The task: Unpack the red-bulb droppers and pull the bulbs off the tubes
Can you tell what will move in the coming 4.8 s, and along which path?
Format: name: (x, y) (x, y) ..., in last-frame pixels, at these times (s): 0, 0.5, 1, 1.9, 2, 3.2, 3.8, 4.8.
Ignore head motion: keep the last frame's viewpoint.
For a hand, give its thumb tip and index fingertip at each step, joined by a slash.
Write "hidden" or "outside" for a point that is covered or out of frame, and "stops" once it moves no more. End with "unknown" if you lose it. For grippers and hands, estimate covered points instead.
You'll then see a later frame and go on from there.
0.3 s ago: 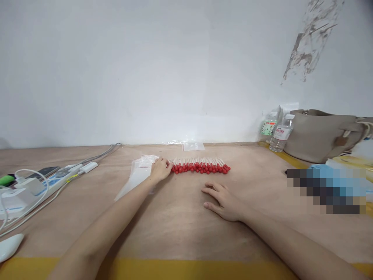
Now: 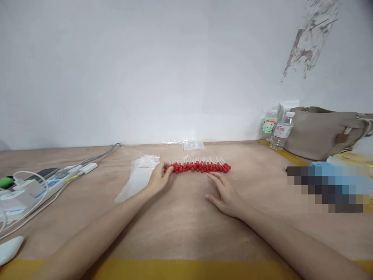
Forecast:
clear plastic zip bag: (132, 185) (132, 185) (132, 185) (132, 185) (132, 185) (114, 188) hidden (143, 178)
red dropper bulb: (169, 166) (186, 186) (188, 187) (185, 189) (164, 183) (179, 175) stops
clear dropper tube: hidden (196, 187) (196, 188) (196, 189) (219, 179) hidden hidden hidden
left hand: (171, 167)/(171, 168) (187, 188)/(186, 187) (192, 190)/(195, 187) (180, 187)/(182, 190) (168, 182)/(171, 183) (126, 178)/(123, 171) unknown
right hand: (209, 196)/(208, 175) (197, 191)/(195, 179) (197, 189)/(194, 188) (207, 189)/(203, 190) (219, 180)/(215, 181) (195, 189)/(197, 179) (197, 187)/(199, 180) (200, 184)/(201, 166)

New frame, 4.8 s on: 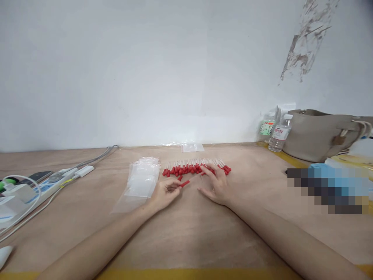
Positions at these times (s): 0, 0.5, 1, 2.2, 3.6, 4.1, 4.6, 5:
red dropper bulb: (185, 184) (186, 186) (188, 191) (186, 196) (174, 180) stops
clear dropper tube: (195, 178) (197, 187) (194, 192) (194, 195) (196, 181) (199, 180) (190, 182) (192, 182)
left hand: (180, 186)/(182, 184) (183, 191)/(188, 185) (189, 191)/(191, 192) (187, 194)/(184, 203) (178, 182)/(178, 176) (176, 182)/(176, 177) (180, 184)/(176, 177) (175, 169)/(174, 170)
right hand: (200, 187)/(201, 169) (198, 189)/(195, 186) (196, 192)/(196, 196) (204, 196)/(195, 194) (197, 187)/(201, 189) (202, 182)/(202, 183) (188, 186)/(192, 189) (193, 184)/(194, 187)

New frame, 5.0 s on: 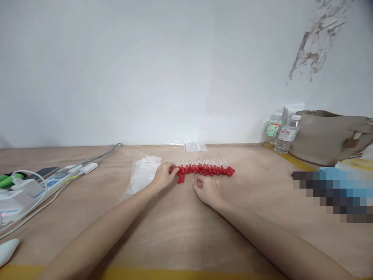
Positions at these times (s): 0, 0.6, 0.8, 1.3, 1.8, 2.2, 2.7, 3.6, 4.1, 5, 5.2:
red dropper bulb: (171, 169) (171, 165) (182, 177) (192, 193) (193, 194) (193, 199) (188, 198) (174, 179) stops
clear dropper tube: hidden hidden (197, 172) (203, 195) (199, 197) (199, 202) (201, 200) (202, 184) (199, 186) stops
red dropper bulb: hidden hidden hidden hidden hidden hidden hidden hidden (169, 169) (189, 190) (191, 192)
left hand: (178, 168)/(177, 170) (177, 166)/(177, 171) (180, 181)/(180, 180) (189, 197)/(191, 193) (195, 197)/(195, 196) (194, 200)/(194, 202) (187, 197)/(188, 201) (174, 177)/(174, 173) (170, 171)/(169, 170) (185, 192)/(186, 184) (187, 194)/(189, 188)
right hand: (196, 184)/(197, 187) (201, 180)/(201, 174) (204, 189)/(204, 174) (202, 198)/(198, 191) (200, 198)/(197, 198) (204, 199)/(199, 199) (211, 199)/(203, 197) (209, 185)/(205, 183) (202, 193)/(201, 181) (207, 194)/(205, 179) (205, 196)/(202, 188)

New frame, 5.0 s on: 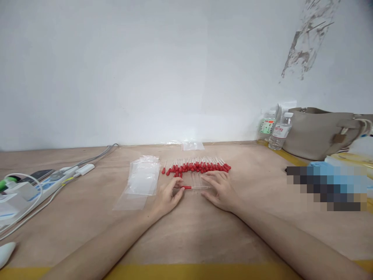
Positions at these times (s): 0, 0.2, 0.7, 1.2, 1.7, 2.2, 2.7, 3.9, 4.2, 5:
red dropper bulb: (186, 187) (189, 189) (191, 192) (191, 195) (191, 197) (167, 174) (170, 178) stops
clear dropper tube: (199, 187) (199, 191) (197, 193) (197, 195) (198, 196) (205, 176) (200, 182) (194, 186) stops
red dropper bulb: hidden hidden hidden hidden hidden hidden hidden (159, 171) (169, 170) (192, 193)
clear dropper tube: hidden hidden hidden hidden hidden hidden hidden (169, 165) (181, 168) (198, 194)
left hand: (183, 190)/(184, 182) (185, 192)/(186, 186) (193, 194)/(195, 191) (194, 195)/(195, 195) (192, 197)/(192, 200) (168, 176)/(171, 173) (167, 172)/(167, 168) (162, 171)/(163, 171) (169, 173)/(166, 168) (195, 195)/(194, 194)
right hand: (204, 190)/(202, 177) (202, 193)/(199, 185) (199, 194)/(196, 191) (199, 195)/(198, 195) (203, 196)/(199, 196) (213, 178)/(208, 175) (204, 183)/(201, 182) (199, 196)/(194, 184) (204, 185)/(203, 170) (199, 194)/(200, 196)

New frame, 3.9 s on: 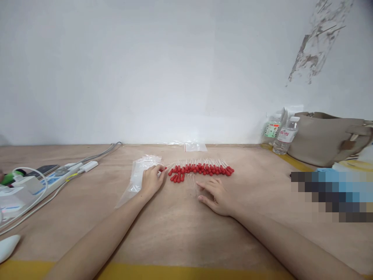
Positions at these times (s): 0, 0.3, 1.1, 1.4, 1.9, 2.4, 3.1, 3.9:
red dropper bulb: (161, 170) (171, 170) (194, 195) (194, 195) (194, 199) (189, 198) (169, 176) (170, 177)
clear dropper tube: (172, 165) (184, 169) (200, 195) (200, 195) (200, 199) (201, 197) (204, 181) (196, 187)
left hand: (165, 171)/(165, 171) (171, 173)/(168, 168) (197, 196)/(196, 195) (197, 195)/(195, 196) (195, 200)/(194, 202) (188, 196)/(188, 202) (173, 175)/(172, 175) (171, 169)/(170, 166)
right hand: (201, 198)/(197, 185) (207, 187)/(206, 172) (202, 195)/(202, 198) (200, 195)/(202, 197) (207, 199)/(203, 198) (213, 196)/(207, 197) (209, 184)/(207, 185) (198, 199)/(195, 182)

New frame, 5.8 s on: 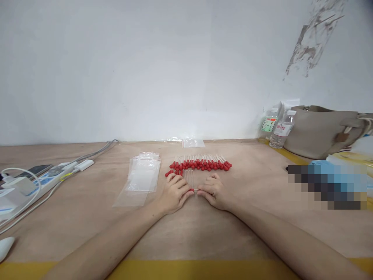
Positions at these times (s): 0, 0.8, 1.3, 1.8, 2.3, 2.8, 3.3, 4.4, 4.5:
red dropper bulb: (191, 191) (191, 196) (170, 180) (164, 170) (164, 172) hidden hidden (165, 172) (165, 172)
clear dropper tube: (198, 191) (198, 196) (209, 176) (199, 178) (193, 180) (193, 181) (193, 181) hidden hidden
red dropper bulb: hidden hidden hidden hidden hidden (173, 163) (170, 161) (193, 186) (193, 186)
clear dropper tube: hidden hidden hidden hidden hidden hidden (180, 158) (198, 186) (199, 186)
left hand: (192, 192)/(189, 193) (191, 197)/(187, 201) (172, 180)/(172, 188) (165, 169)/(165, 164) (166, 168)/(165, 167) (175, 163)/(173, 160) (166, 162)/(166, 160) (194, 188)/(197, 185) (194, 188)/(197, 186)
right hand: (199, 192)/(199, 194) (204, 196)/(197, 196) (216, 179)/(210, 177) (202, 177)/(199, 178) (192, 187)/(192, 178) (198, 183)/(194, 175) (203, 181)/(200, 171) (199, 187)/(196, 186) (198, 187)/(197, 188)

